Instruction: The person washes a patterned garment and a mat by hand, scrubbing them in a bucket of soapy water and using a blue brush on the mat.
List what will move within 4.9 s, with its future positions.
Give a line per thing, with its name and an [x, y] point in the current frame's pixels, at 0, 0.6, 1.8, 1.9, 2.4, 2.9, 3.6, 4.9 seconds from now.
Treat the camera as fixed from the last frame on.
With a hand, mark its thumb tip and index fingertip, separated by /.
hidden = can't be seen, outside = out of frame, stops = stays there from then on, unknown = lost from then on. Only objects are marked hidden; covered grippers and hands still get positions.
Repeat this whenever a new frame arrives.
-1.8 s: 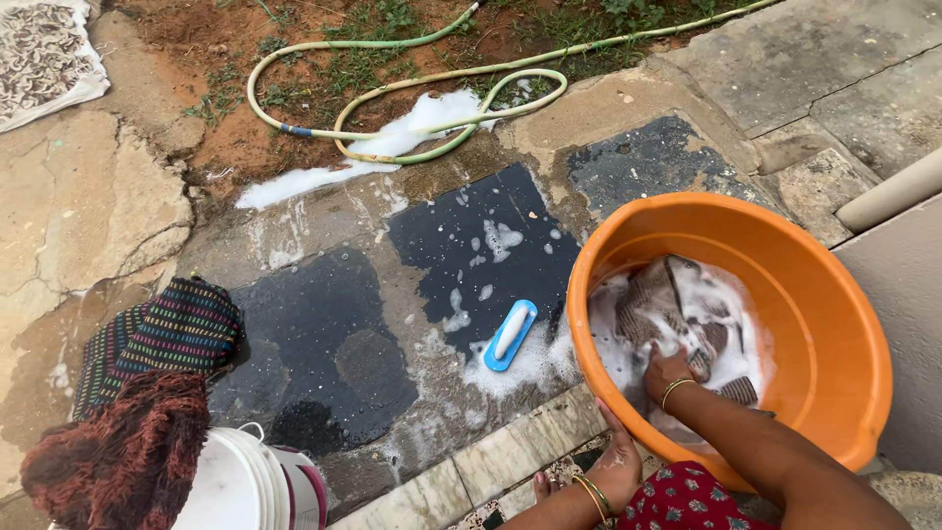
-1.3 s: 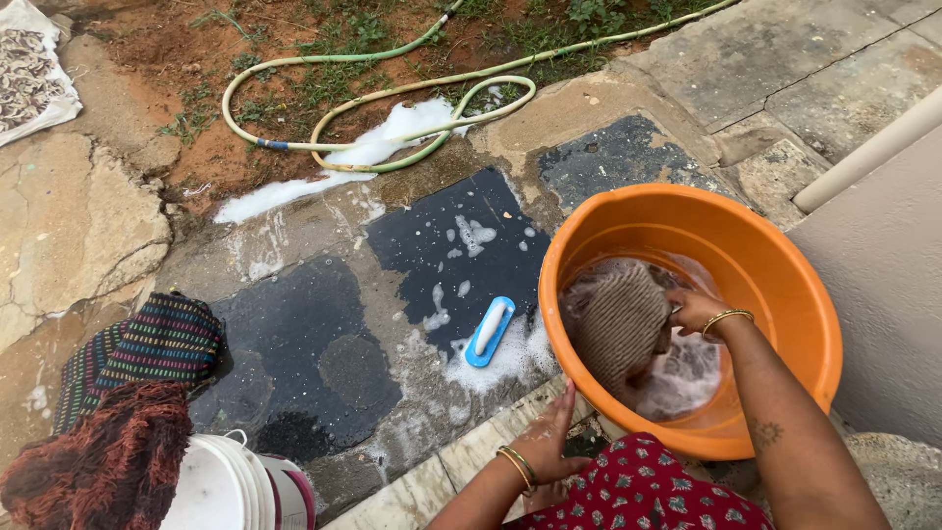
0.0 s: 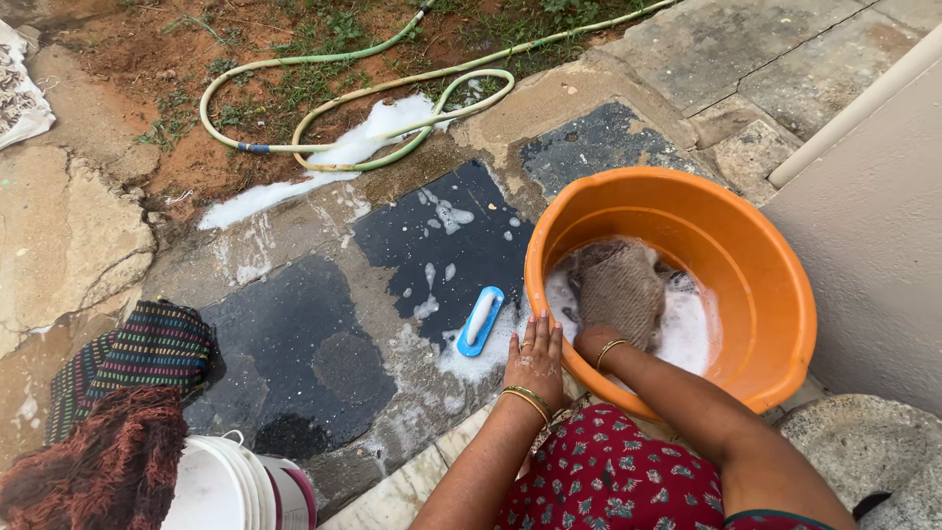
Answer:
brown ribbed mat: [618, 291] [612, 299] [617, 289] [614, 291] [610, 291] [599, 295] [597, 293] [647, 248]
left hand: [574, 401]/[554, 321] [574, 412]/[557, 324] [588, 402]/[558, 320] [585, 400]/[557, 322] [579, 397]/[555, 319] [578, 401]/[554, 317] [575, 405]/[552, 322] [595, 409]/[575, 321]
right hand: [580, 357]/[586, 353] [624, 286]/[653, 278] [577, 336]/[577, 310] [591, 355]/[567, 324] [575, 354]/[571, 346] [620, 289]/[615, 283] [589, 306]/[624, 307] [693, 276]/[712, 271]

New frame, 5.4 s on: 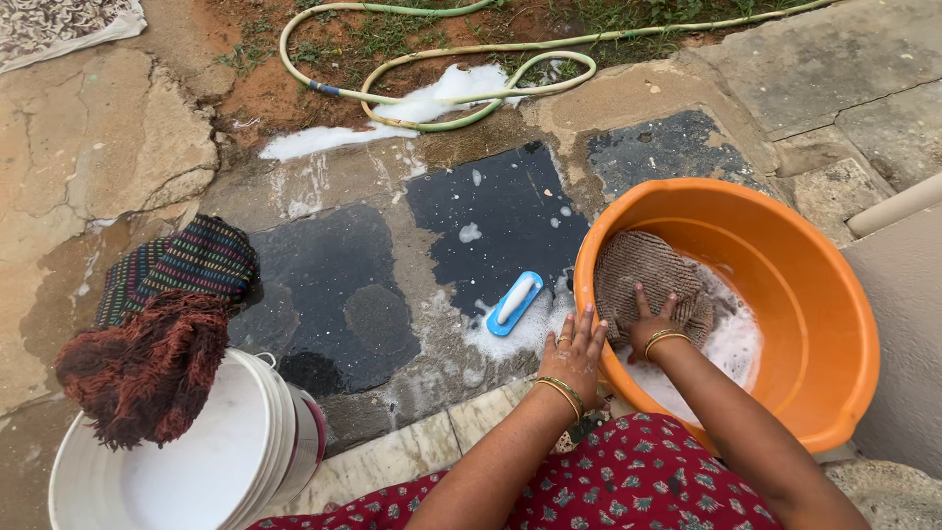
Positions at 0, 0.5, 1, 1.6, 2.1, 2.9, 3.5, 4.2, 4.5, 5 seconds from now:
brown ribbed mat: [648, 286] [671, 288] hidden hidden hidden hidden [670, 312] [656, 286] [658, 285] [683, 311]
dark red shaggy cloth: [144, 365] [144, 365] [204, 339] [52, 197] [180, 286] stops
white plastic bucket: [184, 446] [184, 446] [184, 446] [184, 446] [184, 446] [159, 466] [156, 459] [194, 413] [214, 384] [197, 401]
left hand: [608, 410]/[604, 319] [454, 345]/[443, 270] [260, 398]/[205, 309] [45, 242]/outside [128, 373]/[47, 368] [205, 528]/[157, 499] [162, 524]/[119, 475] [277, 438]/[271, 405] [292, 423]/[298, 388] [287, 451]/[281, 412]
right hand: [643, 352]/[615, 315] [620, 311]/[593, 281] [565, 293]/[558, 264] [546, 286]/[545, 264] [483, 357]/[465, 333] [294, 480]/[287, 426] [429, 347]/[399, 312] [652, 314]/[643, 265] [627, 334]/[603, 308] [626, 357]/[624, 351]

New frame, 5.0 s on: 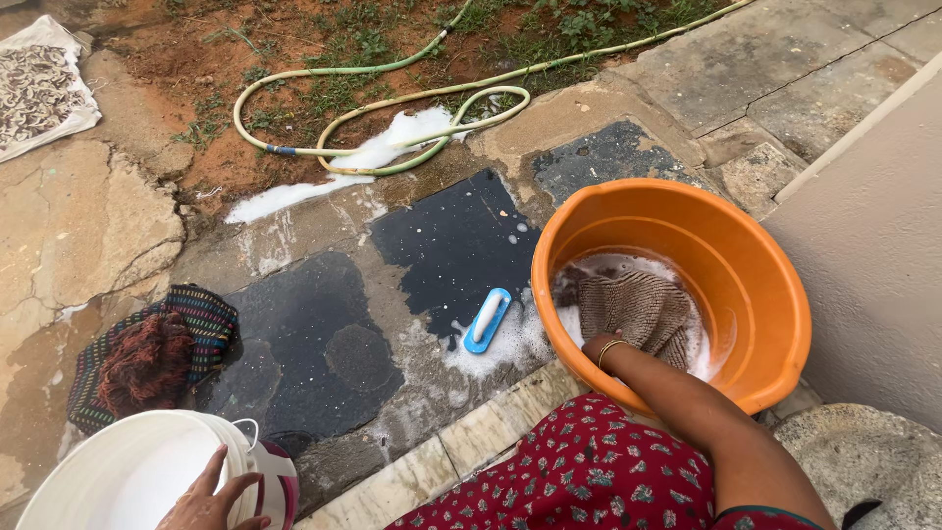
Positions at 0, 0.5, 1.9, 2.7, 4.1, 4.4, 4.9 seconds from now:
brown ribbed mat: [633, 314] [617, 259] [680, 321] [664, 325] [621, 287] [624, 315] [603, 306]
white plastic bucket: [155, 477] [127, 524] stops
left hand: [264, 517]/[254, 478] [352, 431]/[344, 377] [610, 399]/[579, 350] [593, 403]/[574, 360] [574, 368]/[577, 350] [571, 370]/[575, 353] [552, 386]/[558, 343]
right hand: [591, 366]/[589, 360] [664, 183]/[662, 183] [609, 366]/[606, 360] [614, 375]/[613, 368] [684, 281]/[685, 272] [655, 305]/[664, 290] [638, 369]/[644, 351]

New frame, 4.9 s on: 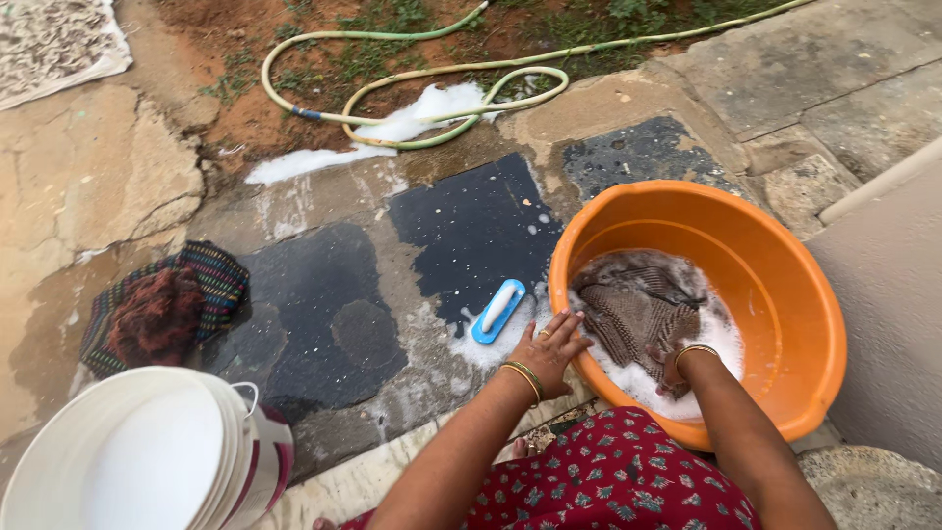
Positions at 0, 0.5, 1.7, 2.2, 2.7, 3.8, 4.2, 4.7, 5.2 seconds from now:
brown ribbed mat: [636, 312] [679, 323] [629, 339] [629, 339] [649, 328] [677, 293] [692, 116] [403, 252] [365, 362]
blue scrub brush with white handle: [497, 311] [497, 311] [538, 344] [530, 338] stops
left hand: [569, 386]/[582, 343] [274, 436]/[223, 367] outside unknown
right hand: [661, 383]/[670, 365] [620, 327]/[623, 317] [530, 349]/[529, 340] [515, 315]/[514, 297] [687, 309]/[698, 288] [738, 267]/[752, 252] [771, 69]/[783, 35] [464, 199]/[465, 177] [448, 330]/[455, 315]

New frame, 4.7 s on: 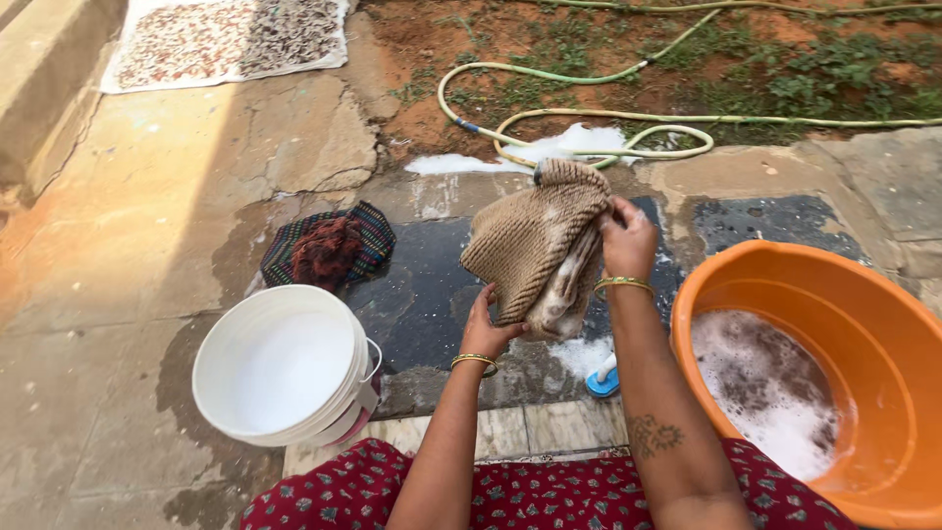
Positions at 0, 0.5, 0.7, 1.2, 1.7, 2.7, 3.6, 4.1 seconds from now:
brown ribbed mat: [542, 247] [466, 350] [471, 345] [474, 337] [453, 329] [477, 330] stops
left hand: [520, 325]/[491, 293] [453, 397]/[432, 391] [474, 391]/[456, 378] [478, 377]/[446, 366] [479, 330]/[467, 334] [460, 359]/[445, 357] [496, 353]/[470, 323] [488, 363]/[438, 333]
right hand: [598, 216]/[602, 197] [543, 340]/[551, 328] [553, 376]/[557, 364] [527, 414]/[518, 354] [510, 355]/[507, 343] [517, 371]/[537, 360] [534, 280]/[531, 272] [509, 295]/[500, 281]

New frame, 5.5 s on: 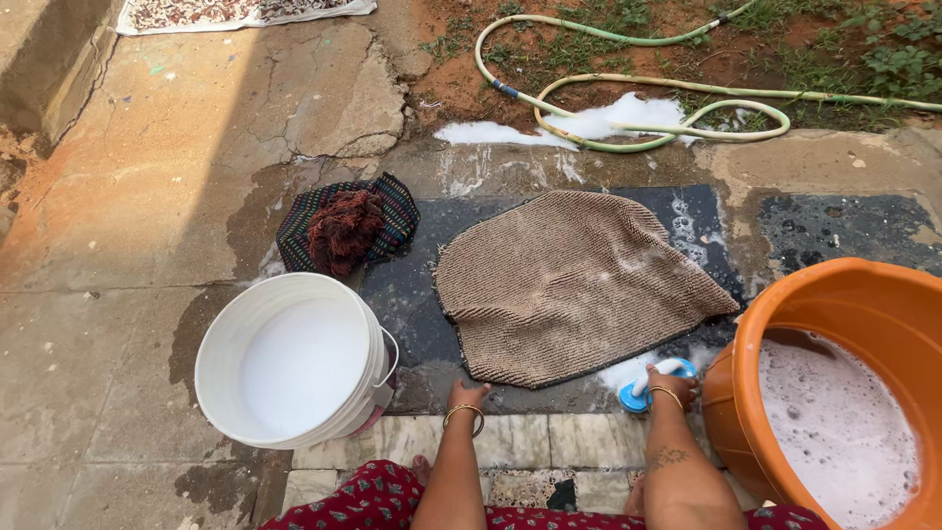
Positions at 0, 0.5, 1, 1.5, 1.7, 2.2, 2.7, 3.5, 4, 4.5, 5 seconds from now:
brown ribbed mat: [574, 287] [566, 296] [564, 294] [563, 295] [566, 295] [559, 294] [564, 301] [560, 309] stops
blue scrub brush with white handle: [656, 383] [650, 392] [509, 382] [572, 377] [584, 375] [476, 386] [521, 382] [596, 348] [639, 323] [608, 305] [528, 339]
left hand: [494, 380]/[458, 373] [490, 367]/[475, 370] [482, 395]/[468, 397] [471, 415]/[465, 417] [470, 411]/[466, 413] [476, 410]/[463, 417] [476, 412]/[465, 417] [457, 393]/[450, 401] [443, 390]/[434, 386] [457, 386]/[421, 366] [464, 387]/[426, 365]
right hand: [645, 360]/[706, 380] [653, 367]/[670, 383] [529, 393]/[523, 356] [554, 390]/[580, 367] [571, 391]/[595, 373] [501, 400]/[486, 364] [532, 400]/[530, 363] [571, 359]/[599, 334] [611, 329]/[637, 309] [576, 318]/[590, 296] [529, 358]/[530, 322]

